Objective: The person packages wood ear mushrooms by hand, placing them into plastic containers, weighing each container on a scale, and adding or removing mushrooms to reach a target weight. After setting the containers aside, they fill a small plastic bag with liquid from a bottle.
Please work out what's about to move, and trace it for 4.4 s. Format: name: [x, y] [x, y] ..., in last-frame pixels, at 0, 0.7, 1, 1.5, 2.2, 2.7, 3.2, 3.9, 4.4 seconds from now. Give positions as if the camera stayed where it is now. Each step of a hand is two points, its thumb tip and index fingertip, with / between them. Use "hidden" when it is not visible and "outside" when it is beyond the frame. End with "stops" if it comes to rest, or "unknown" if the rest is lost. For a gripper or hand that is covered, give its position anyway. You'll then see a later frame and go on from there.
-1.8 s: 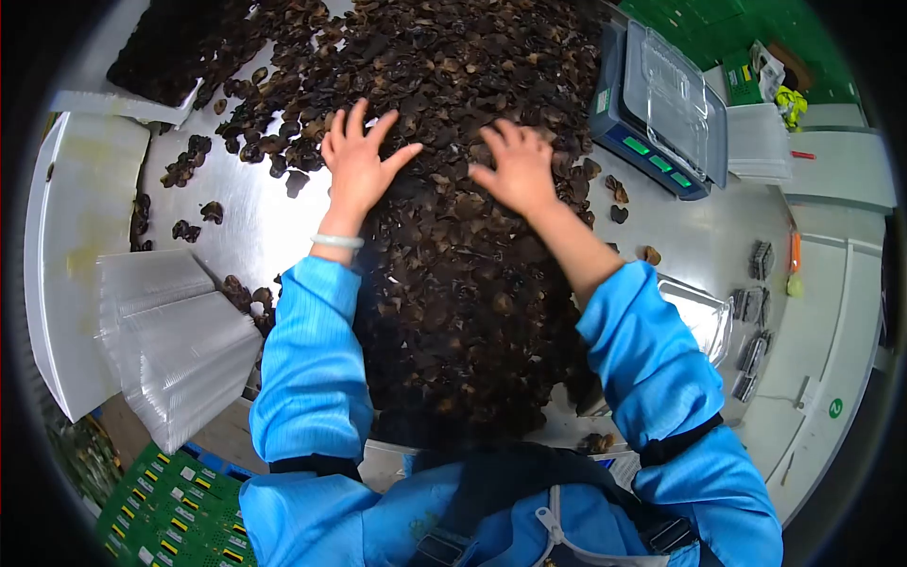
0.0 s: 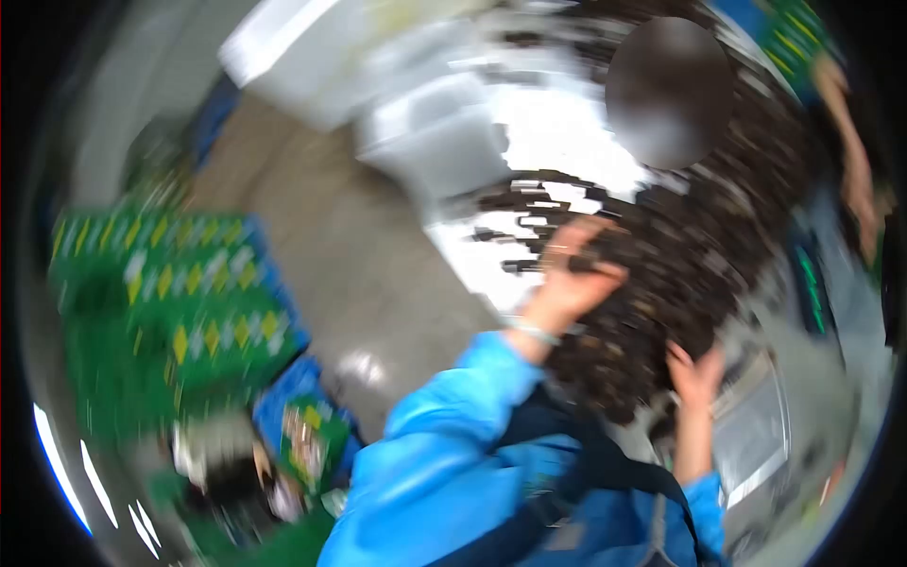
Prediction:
clear plastic clamshell container: [748, 425] [748, 425] [748, 425] [748, 425] [738, 451] stops
handful of wood ear mushrooms: [592, 255] [612, 342] [642, 381] [766, 460] [750, 458] hidden hidden hidden hidden
handful of wood ear mushrooms: [692, 340] [687, 365] [732, 443] [739, 450] stops
left hand: [615, 264]/[608, 230] [608, 310]/[618, 308] [652, 351]/[663, 350] [783, 452]/[786, 448] [750, 452]/[761, 441] [707, 434]/[717, 426] [601, 307]/[602, 300] [629, 361]/[629, 362] [617, 354]/[625, 340]
right hand: [707, 330]/[701, 314] [703, 363]/[693, 347] [752, 449]/[755, 440] [740, 493]/[755, 484] [726, 492]/[740, 486] [742, 469]/[750, 470] [675, 518]/[690, 505] [648, 442]/[662, 414] [640, 482]/[649, 467]

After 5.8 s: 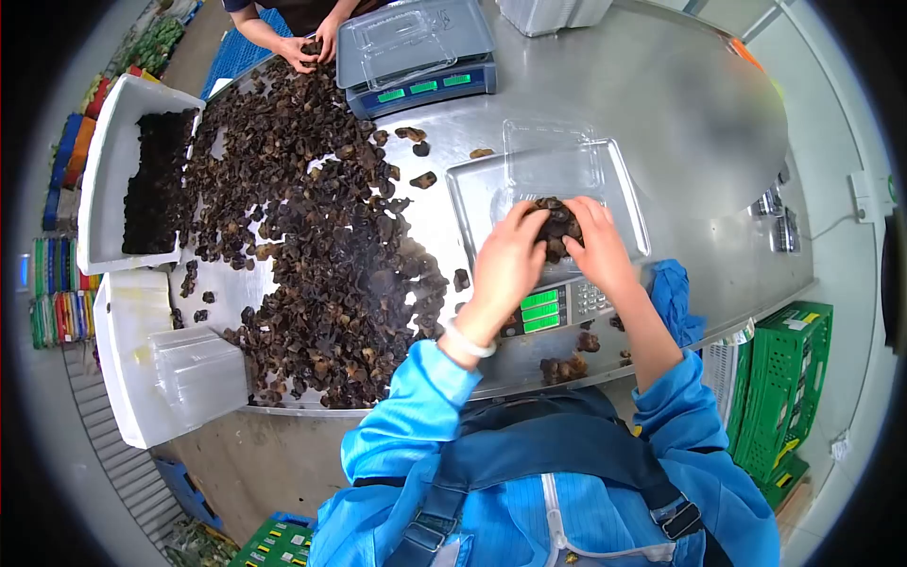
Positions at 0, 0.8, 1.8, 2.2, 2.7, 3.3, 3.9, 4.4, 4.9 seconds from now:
clear plastic clamshell container: [556, 224] [556, 224] [556, 224] [556, 224] [561, 221] [543, 240] [577, 241] [747, 188] [747, 188]
clear plastic clamshell container: hidden hidden hidden hidden hidden hidden hidden [173, 373] [237, 305]
left hand: [529, 242]/[532, 214] [539, 223]/[543, 201] [491, 227]/[497, 207] [485, 231]/[483, 212] [488, 185]/[486, 177] [510, 263]/[490, 246] [491, 285]/[474, 245] [197, 398]/[189, 395] [252, 376]/[245, 370]
right hand: [571, 236]/[571, 204] [614, 249]/[614, 236] [621, 251]/[620, 244] [618, 261]/[619, 245] [575, 260]/[576, 230] [603, 268]/[601, 256] [624, 276]/[622, 269] [602, 260]/[595, 250] [321, 397]/[295, 379]

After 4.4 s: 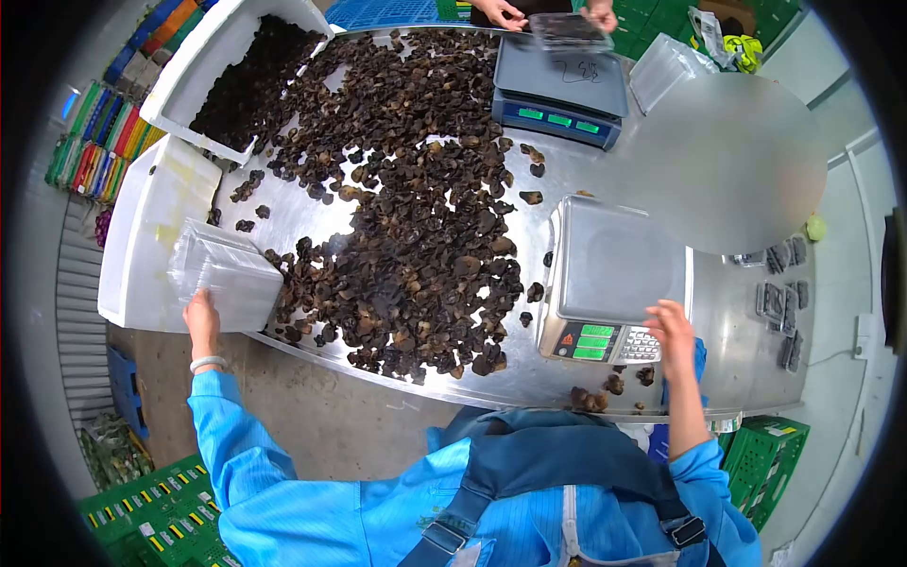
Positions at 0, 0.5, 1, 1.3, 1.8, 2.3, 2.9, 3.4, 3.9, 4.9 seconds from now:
clear plastic clamshell container: [201, 262] [336, 222] [625, 252] [624, 264] stops
left hand: [214, 299]/[205, 292] [338, 293]/[338, 283] [322, 281]/[319, 271] [324, 277]/[320, 272] [402, 340]/[399, 337] [397, 357]/[404, 352] [460, 353]/[460, 349] [421, 342]/[418, 314] [396, 230]/[383, 214] [424, 291]/[436, 253]
right hand: [665, 311]/[660, 303] [431, 336]/[414, 309] [605, 297]/[606, 278] [485, 304]/[478, 269] [464, 343]/[455, 333] [476, 384]/[472, 375] [485, 378]/[478, 342] [470, 340]/[457, 314] [420, 237]/[416, 210] [441, 298]/[445, 256]

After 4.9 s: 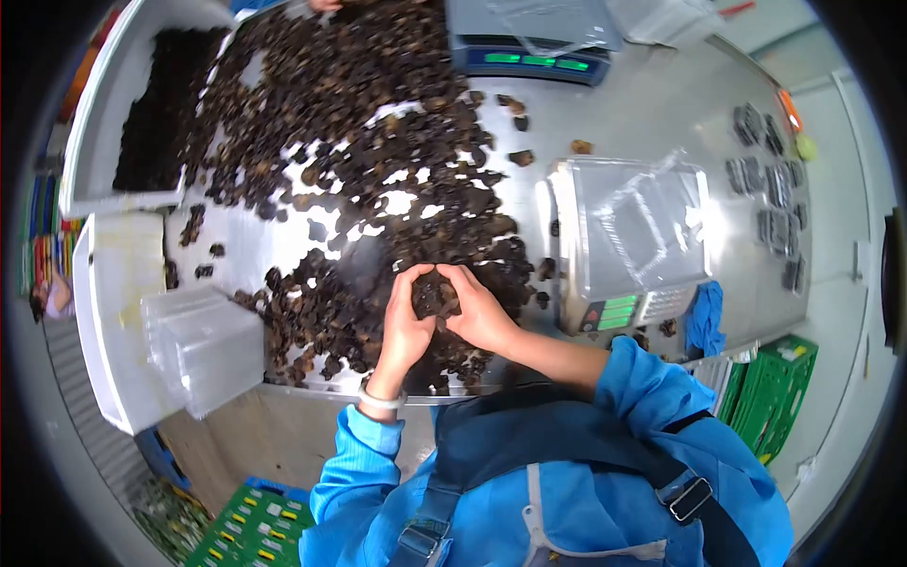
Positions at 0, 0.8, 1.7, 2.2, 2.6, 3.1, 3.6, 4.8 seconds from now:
clear plastic clamshell container: [645, 234] [645, 234] [645, 234] [645, 234] [645, 234] [645, 234] [645, 234] [604, 237]
handful of wood ear mushrooms: [434, 295] [639, 234] [639, 234] [639, 234] [639, 234] [639, 234] [639, 234] [637, 243]
left hand: [427, 315]/[429, 268] [633, 221]/[645, 196] [454, 254]/[456, 244] [459, 220]/[455, 202] [557, 216]/[556, 208] [588, 250]/[587, 217] [677, 278]/[670, 271] [594, 260]/[579, 240]
right hand: [448, 315]/[440, 266] [681, 277]/[701, 247] [558, 245]/[546, 220] [474, 207]/[471, 203] [647, 249]/[652, 229] [697, 286]/[701, 270] [704, 285]/[712, 265] [671, 276]/[664, 267]

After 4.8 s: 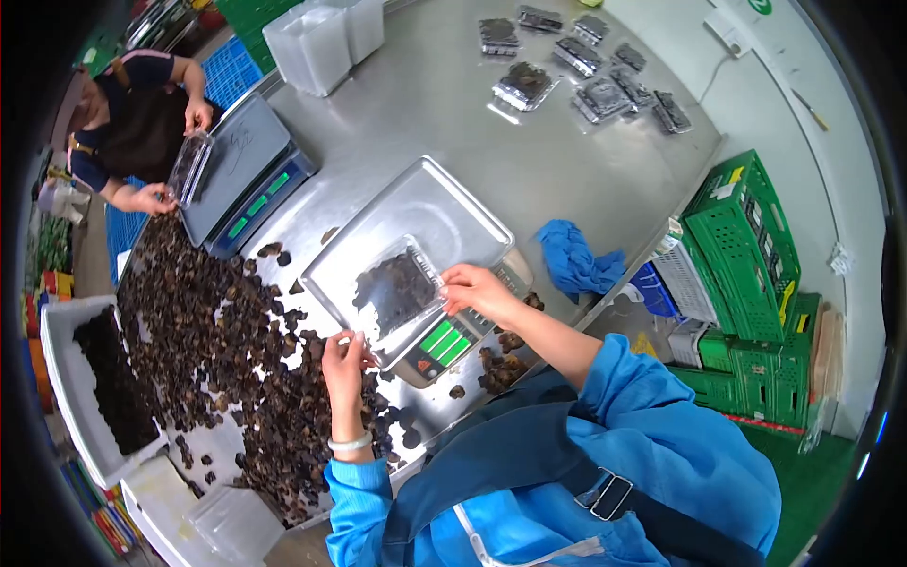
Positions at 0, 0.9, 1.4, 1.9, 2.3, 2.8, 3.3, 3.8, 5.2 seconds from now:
clear plastic clamshell container: [397, 289] [579, 139] stops
clear plastic clamshell container: hidden [211, 531] [205, 554] [350, 284] [404, 257] stops
handful of wood ear mushrooms: hidden hidden hidden hidden hidden hidden hidden [281, 433] [402, 260]
left hand: [362, 338]/[346, 329] [233, 541]/[224, 540] [227, 545]/[225, 549] [261, 489]/[250, 493] [323, 466]/[297, 461] [251, 433]/[236, 429] [311, 467]/[281, 457] [279, 456]/[256, 432] [327, 398]/[309, 390]
right hand: [443, 291]/[440, 283] [505, 216]/[497, 203] [309, 474]/[291, 472] [338, 374]/[327, 374] [342, 419]/[313, 408] [263, 418]/[240, 407] [326, 450]/[295, 448] [278, 446]/[268, 429] [416, 319]/[395, 306]

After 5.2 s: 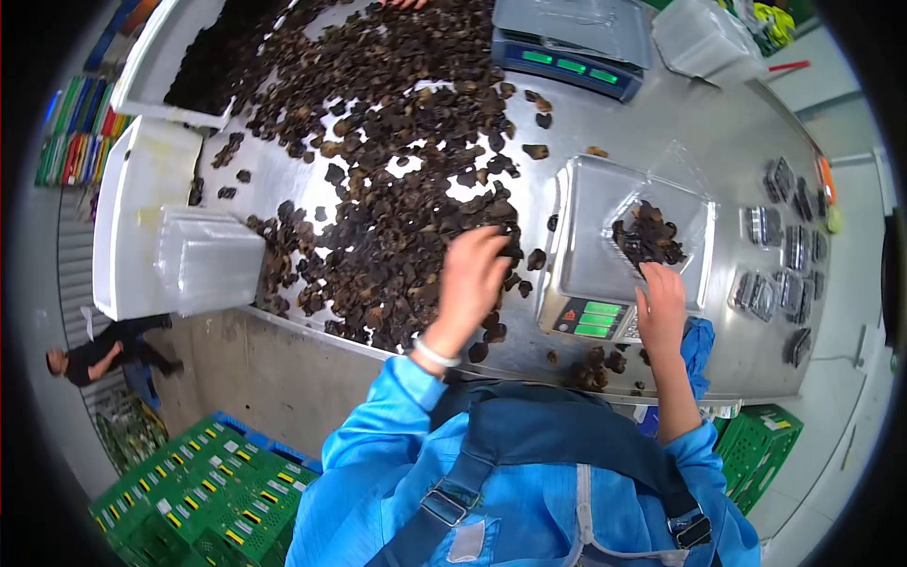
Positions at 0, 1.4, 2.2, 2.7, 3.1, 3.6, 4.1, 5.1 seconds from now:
left hand: [503, 263]/[500, 240] [388, 269]/[385, 265] [658, 238]/[660, 219] [502, 210]/[505, 199] [607, 217]/[607, 207] [555, 198]/[554, 187] [505, 204]/[509, 191] [606, 159]/[600, 159]
right hand: [637, 291]/[638, 268] [503, 285]/[496, 272] [657, 268]/[668, 244] [689, 294]/[694, 281] [680, 297]/[689, 284] [679, 291]/[701, 271] [682, 305]/[695, 286] [690, 337]/[695, 328]

